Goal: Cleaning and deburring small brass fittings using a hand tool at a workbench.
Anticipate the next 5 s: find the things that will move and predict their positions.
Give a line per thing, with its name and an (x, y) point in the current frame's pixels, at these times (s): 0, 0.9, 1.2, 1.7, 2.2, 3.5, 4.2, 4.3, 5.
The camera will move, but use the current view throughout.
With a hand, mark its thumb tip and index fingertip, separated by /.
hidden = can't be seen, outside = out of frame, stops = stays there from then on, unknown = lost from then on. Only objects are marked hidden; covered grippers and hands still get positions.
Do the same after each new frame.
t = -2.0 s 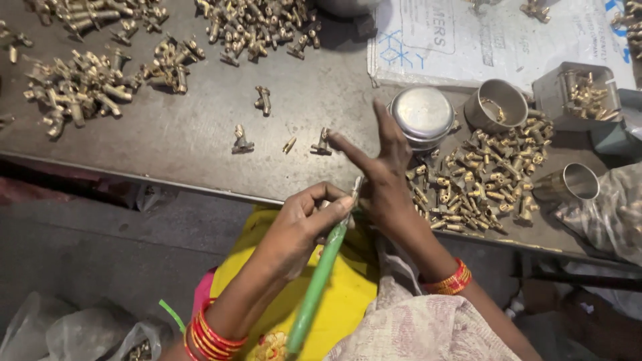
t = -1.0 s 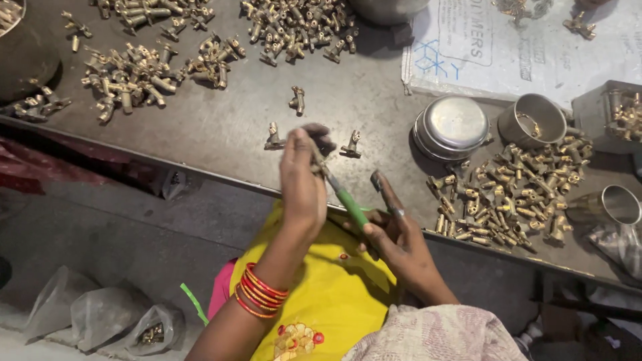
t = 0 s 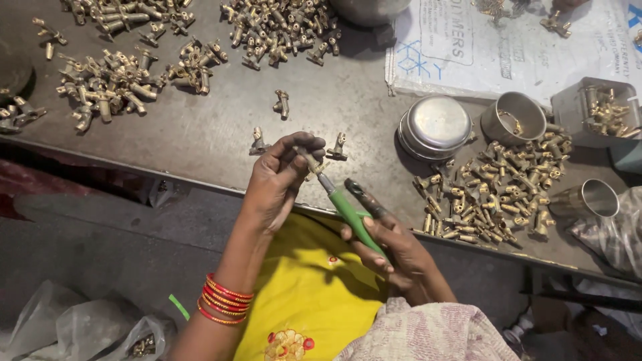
green-handled hand tool: (350, 215) (353, 207) (354, 202) (427, 170) (419, 182) (373, 192) (359, 201) (354, 206) (350, 271)
brass valve fitting: (311, 161) (316, 161) (315, 168) (488, 65) hidden hidden hidden hidden hidden
brass valve fitting: (338, 147) (338, 147) (338, 147) (338, 147) (344, 149) (312, 160) (298, 186) (299, 190) hidden
small tapered brass plug: hidden hidden hidden hidden hidden (331, 150) (324, 163) (318, 162) (377, 187)
left hand: (305, 157)/(309, 137) (308, 158)/(309, 140) (307, 160)/(311, 144) (323, 150)/(326, 133) (339, 161)/(336, 146) (337, 153)/(325, 145) (307, 190)/(312, 170) (319, 180)/(323, 165) (372, 199)/(373, 203)
right hand: (369, 221)/(354, 187) (368, 222)/(376, 176) (374, 218)/(371, 181) (438, 179)/(459, 147) (429, 193)/(447, 159) (382, 216)/(396, 168) (375, 220)/(389, 172) (368, 222)/(383, 172) (349, 200)/(390, 142)

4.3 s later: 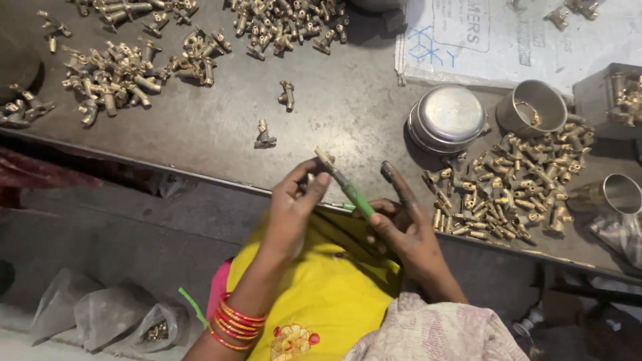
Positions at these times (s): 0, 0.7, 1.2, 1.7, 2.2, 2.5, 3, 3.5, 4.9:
green-handled hand tool: (359, 202) (353, 269) (342, 276) (346, 218) (344, 212) (354, 195) (362, 191) (368, 210) (465, 148)
brass valve fitting: (302, 187) hidden hidden (320, 175) (287, 149) (317, 156) (321, 149) (260, 113) (467, 66)
small tapered brass plug: (323, 156) (383, 182) (363, 163) (343, 143) (307, 169) (311, 166) (319, 162) (328, 157) hidden
left hand: (323, 175)/(328, 160) (377, 195)/(379, 199) (373, 195)/(374, 202) (347, 166)/(347, 167) (265, 124)/(287, 122) (314, 136)/(318, 128) (320, 148)/(322, 122) (258, 113)/(245, 86) (253, 121)/(250, 104)
right hand: (373, 218)/(390, 167) (354, 196)/(396, 138) (356, 180)/(353, 152) (362, 223)/(364, 178) (361, 231)/(378, 177) (370, 216)/(397, 164) (379, 213)/(398, 164) (387, 214)/(378, 175) (476, 159)/(506, 127)

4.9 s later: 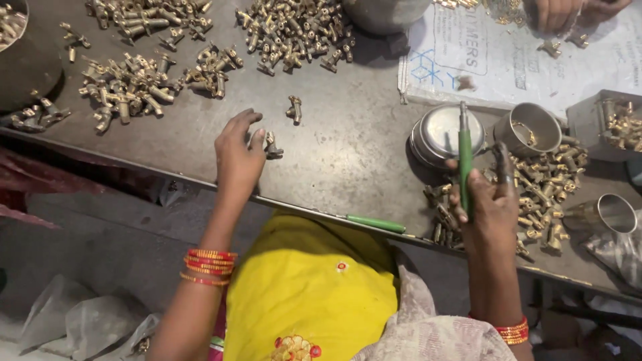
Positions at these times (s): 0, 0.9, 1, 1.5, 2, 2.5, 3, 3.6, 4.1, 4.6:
green-handled hand tool: (464, 160) (379, 189) (382, 187) (376, 208) (363, 220) (352, 225) (357, 214) (333, 262) (342, 288) (330, 282)
brass valve fitting: (295, 109) (340, 152) (340, 156) (331, 174) (323, 177) (317, 177) (289, 190) (326, 201) hidden hidden
left hand: (259, 132)/(257, 115) (318, 161)/(338, 142) (319, 166)/(340, 148) (333, 171)/(344, 140) (311, 168)/(318, 154) (304, 167)/(312, 155) (303, 187)/(305, 166) (346, 195)/(354, 194) (364, 209)/(370, 212) (361, 208)/(363, 211)
right hand: (474, 171)/(502, 140) (395, 208)/(412, 162) (398, 209)/(411, 157) (396, 222)/(404, 171) (379, 227)/(384, 181) (372, 236)/(367, 191) (371, 234)/(395, 182) (358, 222)/(388, 147) (356, 210)/(382, 152) (352, 193)/(346, 158)

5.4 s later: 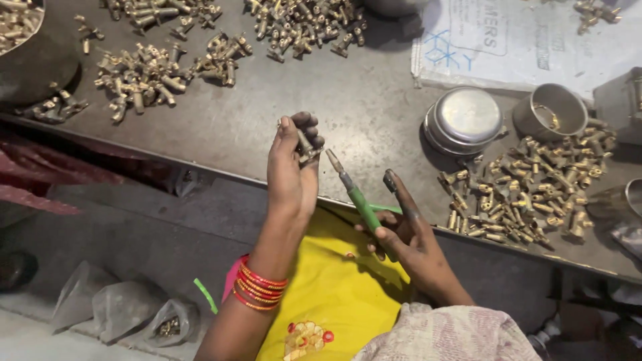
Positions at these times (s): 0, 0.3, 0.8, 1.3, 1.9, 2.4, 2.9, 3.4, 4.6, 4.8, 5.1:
green-handled hand tool: (363, 209) (365, 205) (369, 197) (375, 192) (383, 209) (377, 199) (489, 131) (520, 96) outside outside outside
brass valve fitting: (305, 146) (316, 152) (332, 155) (334, 148) (283, 116) (339, 157) (487, 72) (478, 69) (519, 50) stops
pile of brass fittings: (306, 23) (306, 23) (306, 23) (306, 23) (306, 23) (306, 23) (306, 23) (306, 23) outside outside outside
left hand: (284, 121)/(304, 120) (293, 127)/(317, 121) (324, 135)/(330, 125) (335, 147)/(339, 124) (279, 117)/(265, 85) (335, 153)/(339, 133) (334, 142)/(332, 122) (330, 84)/(324, 62) outside outside outside
right hand: (376, 230)/(394, 175) (376, 223)/(405, 169) (386, 217)/(410, 174) (393, 214)/(411, 170) (407, 218)/(399, 180) (395, 220)/(410, 171) (505, 129)/(506, 114) (541, 97)/(568, 55) (340, 7)/outside outside outside

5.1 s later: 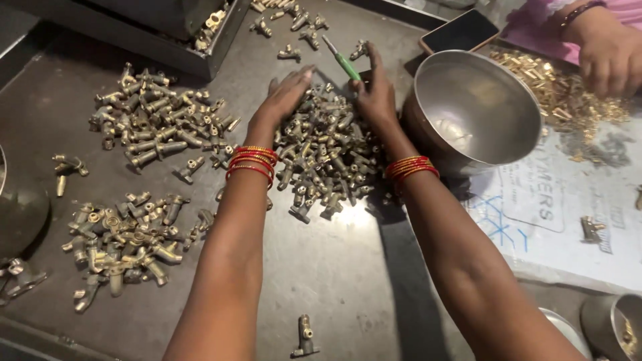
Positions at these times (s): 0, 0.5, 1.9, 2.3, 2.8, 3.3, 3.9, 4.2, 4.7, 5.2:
green-handled hand tool: (346, 66) (344, 96) (488, 291) (501, 350) outside outside outside outside outside outside
pile of brass fittings: (326, 150) (337, 184) outside outside stops
brass valve fitting: hidden hidden hidden hidden (382, 335) outside outside outside outside hidden
left hand: (307, 74)/(307, 67) (319, 115)/(317, 118) (391, 229)/(382, 209) (386, 236)/(373, 220) (384, 339)/(385, 322) outside/(374, 358) outside outside outside outside
right hand: (358, 82)/(373, 39) (358, 110)/(371, 72) (496, 330)/(544, 280) outside/(557, 345) outside outside outside outside outside outside

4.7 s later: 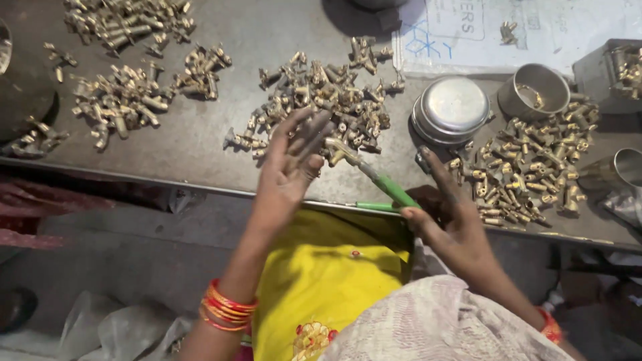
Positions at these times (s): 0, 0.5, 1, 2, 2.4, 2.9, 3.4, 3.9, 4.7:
green-handled hand tool: (393, 190) (386, 209) (367, 219) (346, 279) (349, 214) (344, 204) (360, 189) (357, 188) (367, 195)
brass valve fitting: (339, 151) hidden hidden hidden hidden (285, 144) (314, 149) (311, 149) (308, 155)
left hand: (329, 160)/(312, 110) (321, 184)/(321, 152) (349, 170)/(355, 161) (375, 196)/(376, 203) (339, 157)/(335, 156) (262, 122)/(283, 114) (304, 138)/(303, 124) (307, 148)/(307, 123) (303, 153)/(302, 129)
right hand: (407, 216)/(427, 154) (405, 220)/(418, 175) (380, 222)/(383, 164) (352, 177)/(356, 141) (363, 214)/(375, 164) (368, 223)/(383, 166) (380, 208)/(403, 153) (380, 203)/(390, 155) (384, 214)/(398, 166)

